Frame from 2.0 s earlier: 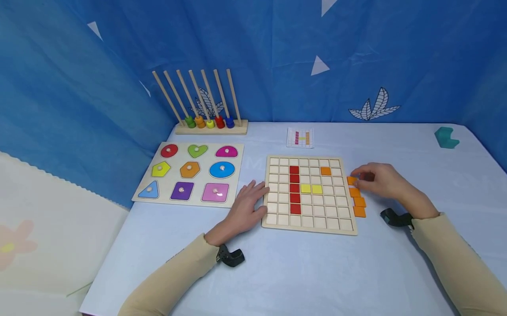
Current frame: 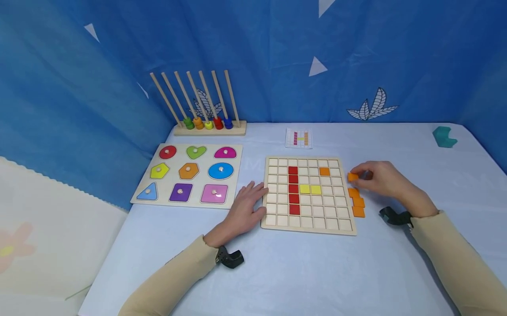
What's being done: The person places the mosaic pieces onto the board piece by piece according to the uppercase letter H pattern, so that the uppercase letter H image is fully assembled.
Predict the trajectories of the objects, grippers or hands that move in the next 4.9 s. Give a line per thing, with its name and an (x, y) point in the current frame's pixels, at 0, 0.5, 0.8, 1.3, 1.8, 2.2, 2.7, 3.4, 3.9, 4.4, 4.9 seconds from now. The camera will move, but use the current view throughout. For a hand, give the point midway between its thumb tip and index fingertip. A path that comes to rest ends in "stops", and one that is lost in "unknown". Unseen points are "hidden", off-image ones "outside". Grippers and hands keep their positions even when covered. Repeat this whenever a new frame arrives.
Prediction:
orange square mosaic tile: (353, 177) (344, 174) (336, 176) (330, 176) (327, 176) (327, 178) stops
right hand: (354, 180) (344, 178) (337, 178) (329, 179) (327, 179) (327, 179) (327, 180) (326, 180) (326, 180) (337, 184) (353, 194)

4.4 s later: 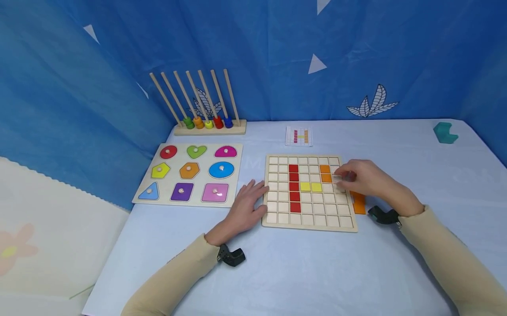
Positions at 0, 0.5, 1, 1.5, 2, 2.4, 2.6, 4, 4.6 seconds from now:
orange square mosaic tile: (355, 194) (354, 190) (356, 185) (358, 182) (361, 179) (362, 179) (360, 179) (331, 182) (329, 184)
right hand: (337, 182) (353, 191) (356, 188) (361, 184) (363, 183) (363, 183) (361, 182) (331, 186) (329, 187)

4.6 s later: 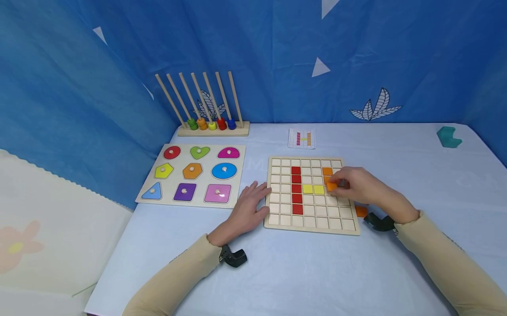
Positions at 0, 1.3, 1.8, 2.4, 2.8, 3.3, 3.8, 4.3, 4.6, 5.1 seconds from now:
orange square mosaic tile: (366, 199) (366, 199) (366, 199) (366, 198) (366, 197) (366, 196) (366, 197) (366, 197) (366, 195) (357, 192)
right hand: (331, 190) (331, 192) (348, 190) (368, 201) (368, 202) (368, 201) (368, 202) (367, 202) (367, 199) (359, 196)

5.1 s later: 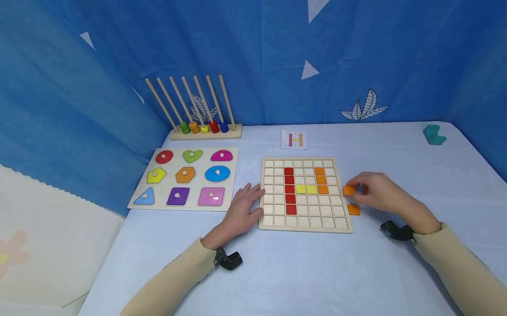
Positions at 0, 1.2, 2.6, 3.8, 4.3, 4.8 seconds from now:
orange square mosaic tile: (349, 190) (325, 193) (325, 198) stops
right hand: (351, 194) (327, 197) (325, 200) (336, 201) (350, 211) (351, 214)

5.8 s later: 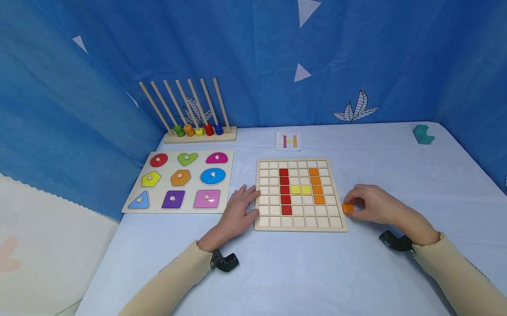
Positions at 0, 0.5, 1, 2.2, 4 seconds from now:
orange square mosaic tile: (348, 208) (348, 204) (337, 200) (325, 205) hidden
right hand: (347, 213) (346, 209) (337, 206) (325, 210) unknown

